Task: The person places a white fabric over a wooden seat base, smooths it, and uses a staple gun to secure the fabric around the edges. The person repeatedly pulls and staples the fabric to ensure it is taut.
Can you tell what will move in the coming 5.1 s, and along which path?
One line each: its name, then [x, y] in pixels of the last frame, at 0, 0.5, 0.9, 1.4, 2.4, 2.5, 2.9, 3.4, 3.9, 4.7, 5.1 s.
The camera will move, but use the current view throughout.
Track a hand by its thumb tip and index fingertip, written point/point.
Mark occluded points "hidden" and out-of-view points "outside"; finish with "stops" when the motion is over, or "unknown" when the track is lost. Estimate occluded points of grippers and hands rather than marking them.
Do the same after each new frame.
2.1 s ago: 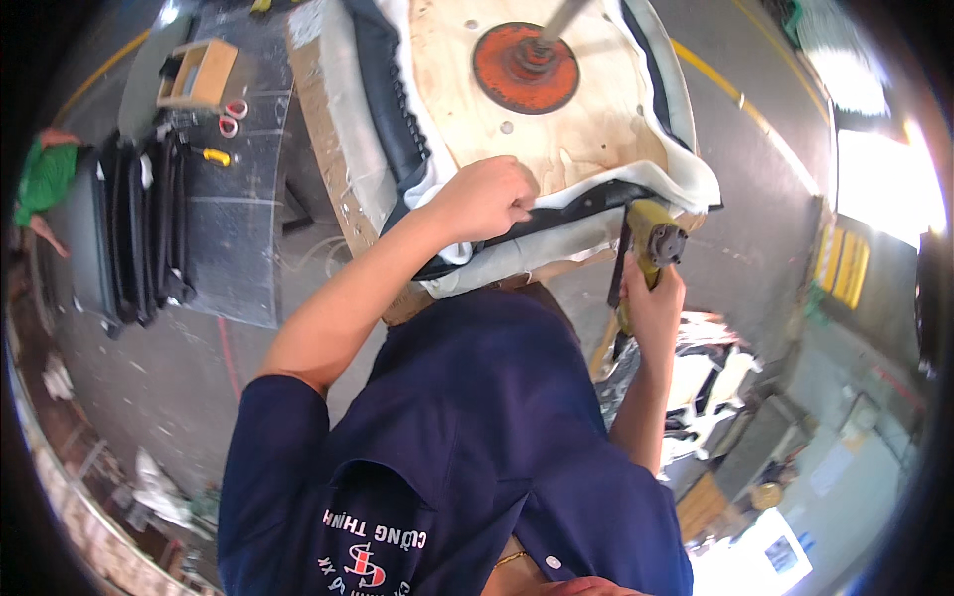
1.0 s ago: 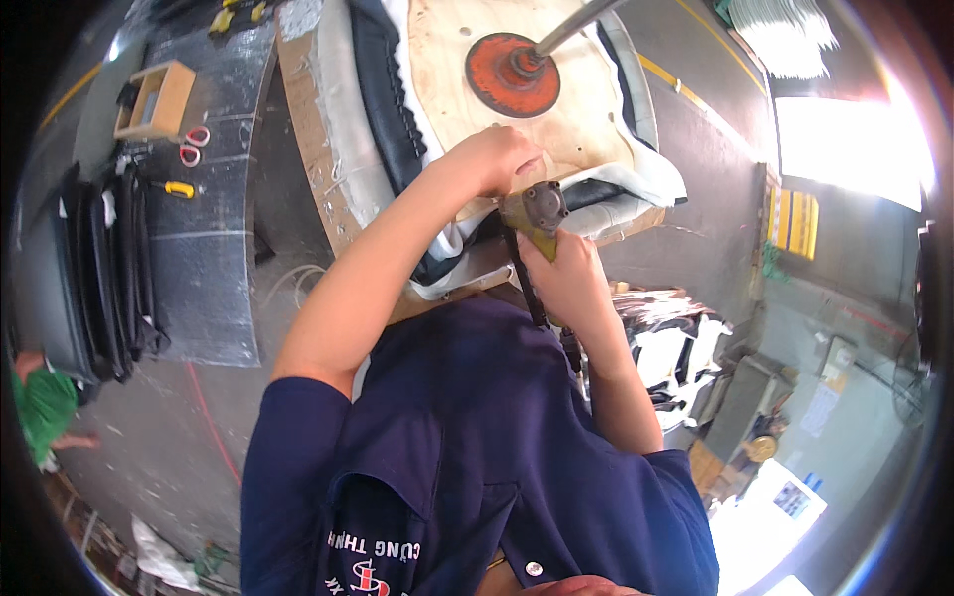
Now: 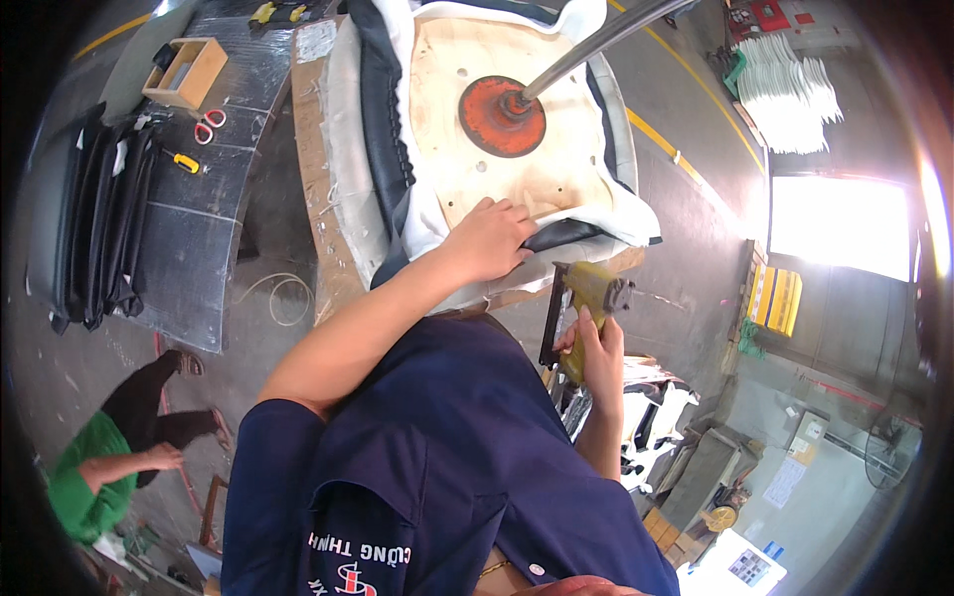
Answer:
yellow pneumatic staple gun: [590, 295] [592, 243] [586, 241] [579, 246] [557, 248] [553, 251] [564, 258] [561, 259] [554, 248] [542, 253] [539, 254]
left hand: [525, 256]/[526, 235] [543, 238]/[540, 232] [542, 239]/[539, 231] [533, 241]/[531, 234] [512, 243]/[510, 239] [507, 245]/[505, 242] [484, 253]/[486, 240] [507, 246]/[504, 238] [508, 244]/[508, 236] [495, 246]/[500, 236] [489, 248]/[492, 231]
right hand: [580, 309]/[572, 328] [581, 256]/[588, 284] [575, 254]/[584, 278] [571, 260]/[576, 289] [547, 266]/[553, 283] [543, 270]/[550, 286] [551, 274]/[556, 307] [545, 273]/[549, 309] [541, 263]/[549, 283] [531, 273]/[539, 291] [527, 275]/[537, 294]

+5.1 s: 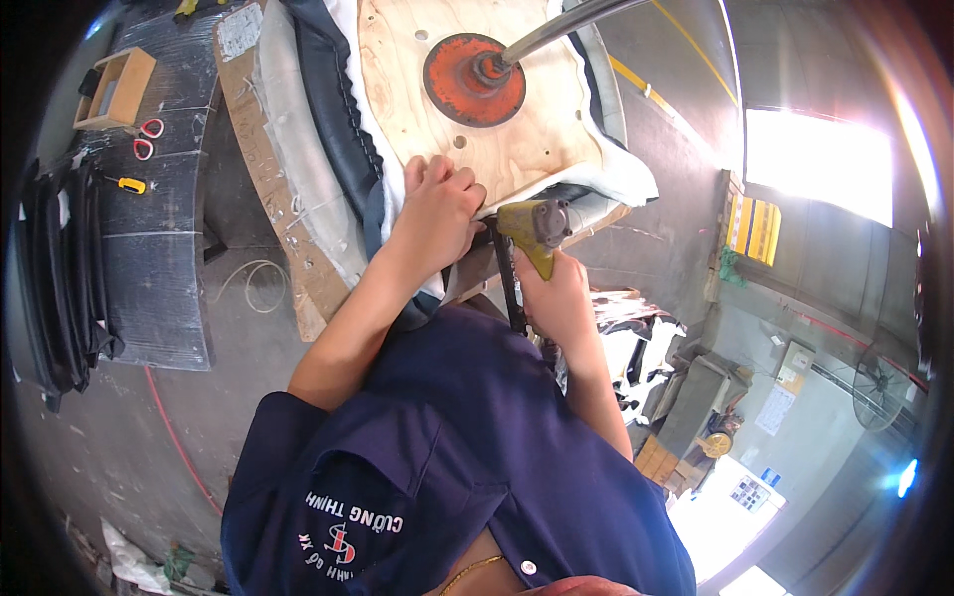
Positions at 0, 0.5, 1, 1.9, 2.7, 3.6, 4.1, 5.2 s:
yellow pneumatic staple gun: [529, 229] [529, 238] [514, 237] [531, 281] [467, 376] [588, 281] [595, 259] [588, 210]
wooden seat base with white and black fabric: [474, 110] [475, 113] [475, 116] [481, 116] [475, 99] [535, 133] [504, 107] [475, 118]
cardboard-covered turntable: [273, 206] [273, 206] [273, 206] [345, 273] [316, 242] [642, 223] [635, 190] [635, 190]
left hand: [474, 227]/[475, 209] [472, 217]/[471, 208] [467, 216]/[468, 209] [400, 243]/[382, 221] [257, 263]/[230, 253] [559, 258]/[563, 242] [544, 221]/[527, 217] [533, 217]/[526, 206]
right hand: [518, 256]/[530, 271] [514, 258]/[527, 285] [502, 260]/[516, 271] [535, 309]/[529, 280] [475, 401]/[469, 368] [576, 301]/[573, 296] [591, 279]/[589, 273] [580, 227]/[588, 238]

